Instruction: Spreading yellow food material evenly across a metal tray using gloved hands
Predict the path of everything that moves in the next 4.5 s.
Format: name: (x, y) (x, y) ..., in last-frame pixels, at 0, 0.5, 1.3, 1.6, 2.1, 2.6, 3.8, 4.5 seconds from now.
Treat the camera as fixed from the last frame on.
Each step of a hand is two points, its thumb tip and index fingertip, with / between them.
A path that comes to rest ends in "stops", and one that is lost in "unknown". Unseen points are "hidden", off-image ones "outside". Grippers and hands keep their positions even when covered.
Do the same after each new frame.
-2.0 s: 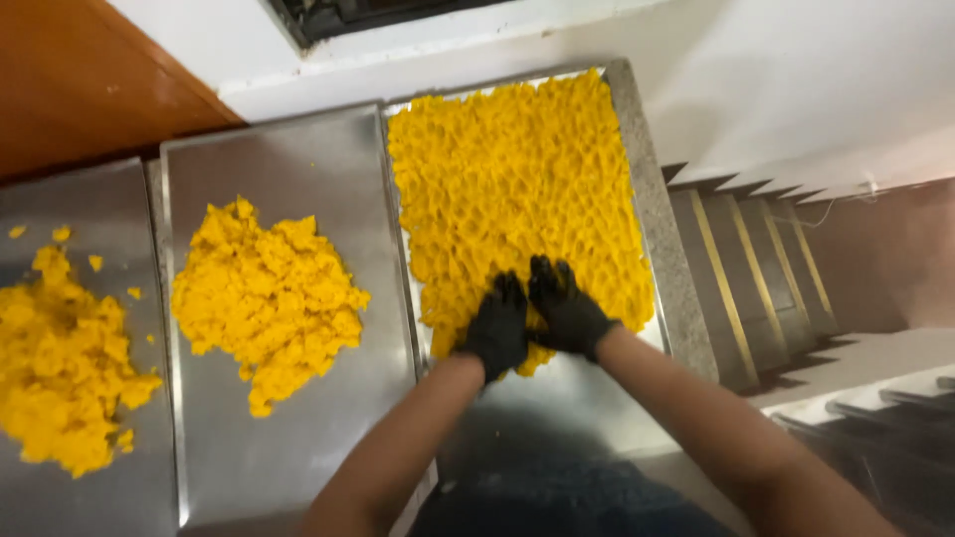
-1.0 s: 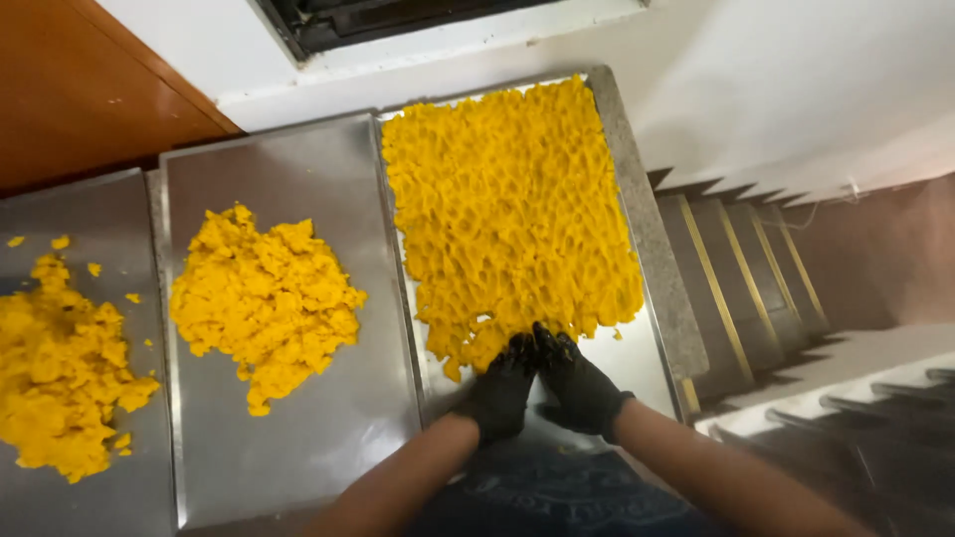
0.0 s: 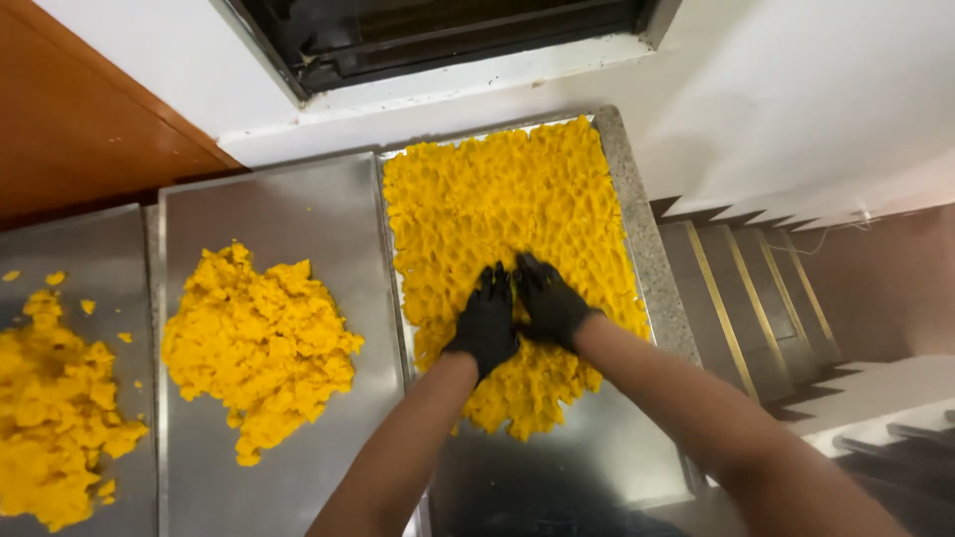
left hand: (512, 323)/(513, 275) (525, 344)/(519, 297) (516, 340)/(523, 292) (521, 327)/(518, 284) (539, 370)/(546, 332) (552, 420)/(565, 381) (555, 411)/(569, 376) (599, 382)/(606, 342)
right hand: (514, 310)/(512, 269) (523, 351)/(523, 296) (540, 362)/(544, 318) (537, 358)/(546, 318) (544, 398)/(550, 344) (554, 426)/(563, 373) (578, 417)/(591, 364) (603, 397)/(621, 342)

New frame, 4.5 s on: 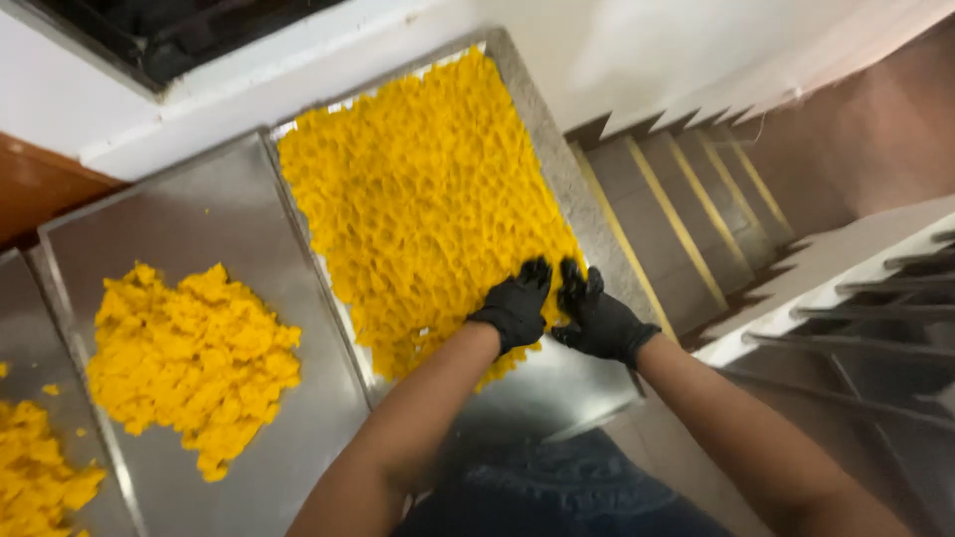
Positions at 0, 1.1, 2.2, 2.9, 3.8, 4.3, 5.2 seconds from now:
spread layer of yellow dough: (425, 212) (424, 226) (433, 215) (429, 227) (426, 225) (427, 223) (431, 242)
left hand: (546, 321)/(546, 281) (508, 319)/(501, 267) (505, 347)/(483, 294) (489, 376)/(477, 327) (461, 422)/(441, 369) (423, 387)/(396, 332) (372, 265)/(344, 222)
right hand: (545, 334)/(551, 277) (537, 297)/(552, 243) (491, 335)/(493, 297) (467, 325)/(465, 284) (438, 418)/(437, 371) (423, 367)/(415, 322) (367, 328)/(361, 271)

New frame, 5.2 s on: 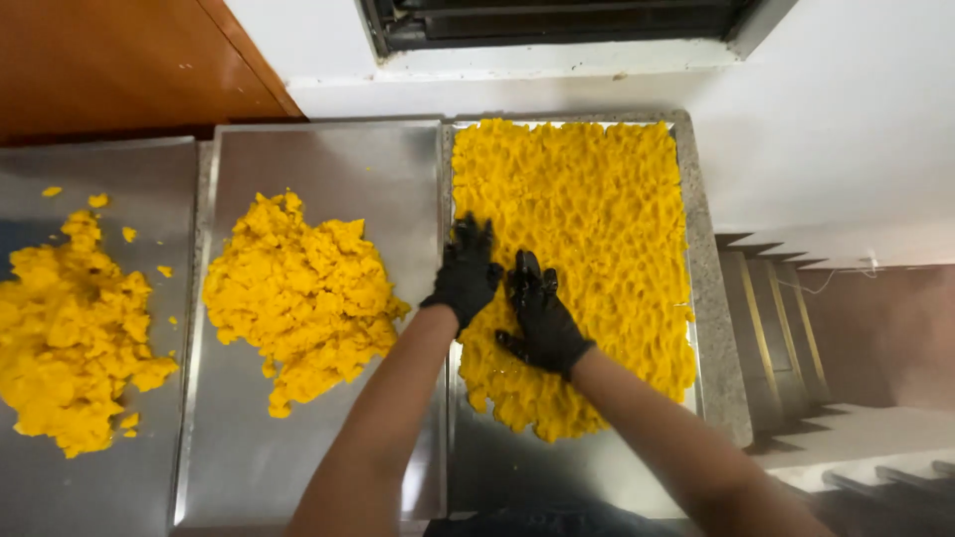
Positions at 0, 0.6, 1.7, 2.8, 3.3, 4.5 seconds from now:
left hand: (497, 269)/(489, 220) (513, 327)/(522, 292) (518, 309)/(532, 275) (531, 361)/(526, 311) (512, 424)/(502, 365) (524, 480)/(525, 411)
right hand: (493, 330)/(506, 274) (511, 330)/(516, 287) (519, 312)/(522, 275) (541, 383)/(551, 333) (524, 416)/(539, 364) (539, 490)/(547, 437)

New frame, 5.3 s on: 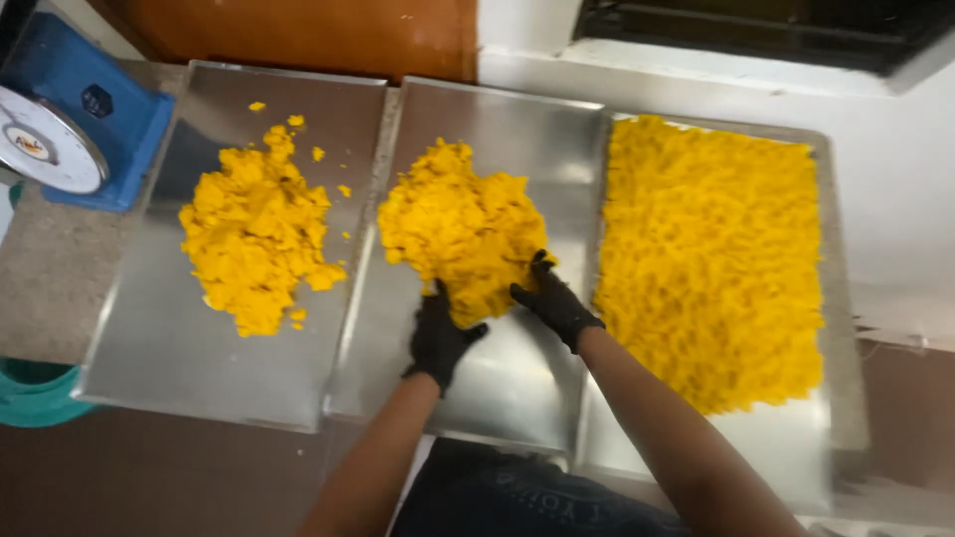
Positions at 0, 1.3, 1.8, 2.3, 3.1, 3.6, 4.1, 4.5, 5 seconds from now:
spread layer of yellow dough: (712, 261) (712, 261) (720, 240) (713, 242) (706, 245) (712, 245) (718, 250) (739, 259) (724, 267)
handful of yellow dough: (480, 292) (768, 417) hidden hidden hidden hidden hidden hidden hidden
left hand: (494, 323)/(435, 281) (781, 425)/(771, 411) (742, 444)/(767, 400) (753, 434)/(772, 393) (770, 414)/(797, 376) (765, 412)/(787, 376) (776, 438)/(785, 407) (719, 469)/(725, 418) (709, 464)/(727, 418)
right hand: (504, 293)/(520, 265) (770, 409)/(784, 397) (769, 424)/(798, 399) (789, 399)/(797, 375) (756, 448)/(787, 421) (760, 448)/(784, 427) (793, 433)/(803, 404) (772, 444)/(783, 424) (752, 461)/(762, 433)

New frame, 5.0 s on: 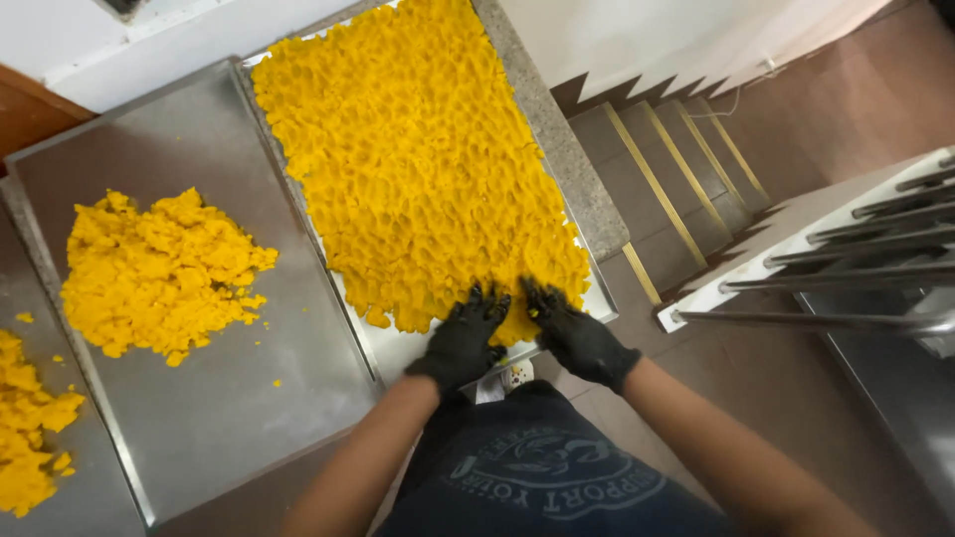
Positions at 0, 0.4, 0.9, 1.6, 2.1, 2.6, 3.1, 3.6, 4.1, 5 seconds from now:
spread layer of yellow dough: (421, 176) (418, 167) (419, 175) (435, 177) (435, 163) (427, 164) (423, 165) (429, 162) (433, 165) (421, 174)
left hand: (509, 356)/(511, 304) (506, 373)/(506, 316) (523, 310)/(518, 266) (543, 314)/(536, 291) (556, 292)/(577, 262) (582, 311)/(581, 286) (579, 365)/(580, 302) (605, 332)/(603, 294) (558, 305)/(554, 241) (532, 317)/(527, 255)
right hand: (530, 336)/(527, 307) (525, 352)/(529, 319) (514, 319)/(520, 289) (586, 322)/(580, 304) (596, 322)/(602, 284) (574, 293)/(575, 265) (595, 328)/(602, 296) (598, 317)/(605, 287) (595, 313)/(605, 278) (551, 262)/(555, 243)

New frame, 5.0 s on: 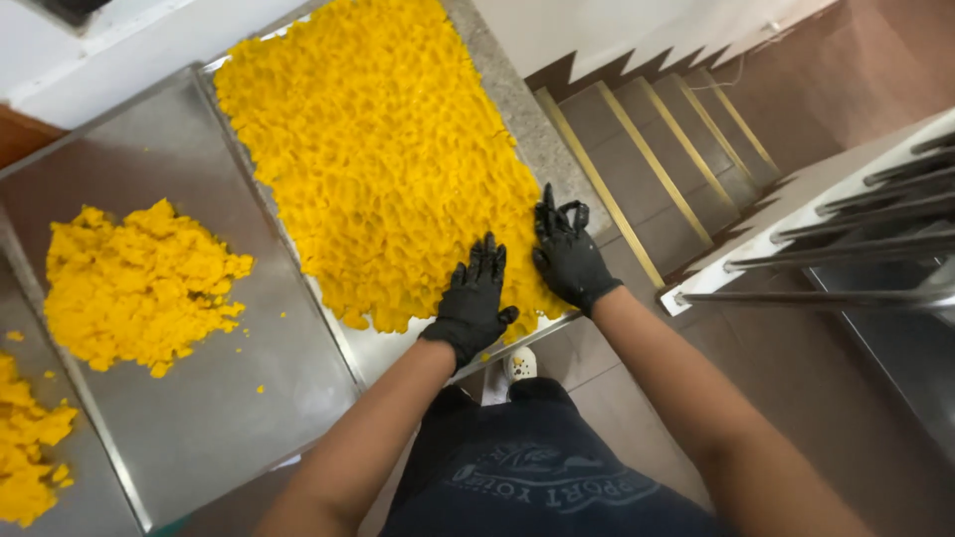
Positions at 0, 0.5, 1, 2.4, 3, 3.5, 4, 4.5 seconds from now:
left hand: (513, 310)/(503, 248) (507, 294)/(489, 261) (483, 360)/(474, 320) (483, 360)/(485, 305) (528, 368)/(526, 317) (471, 372)/(478, 318) (477, 374)/(473, 333) (447, 389)/(453, 359)
right hand: (529, 253)/(533, 233) (497, 280)/(497, 253) (459, 328)/(467, 285) (543, 329)/(539, 298) (558, 321)/(571, 271) (516, 339)/(514, 302) (448, 332)/(441, 295) (447, 373)/(449, 330)

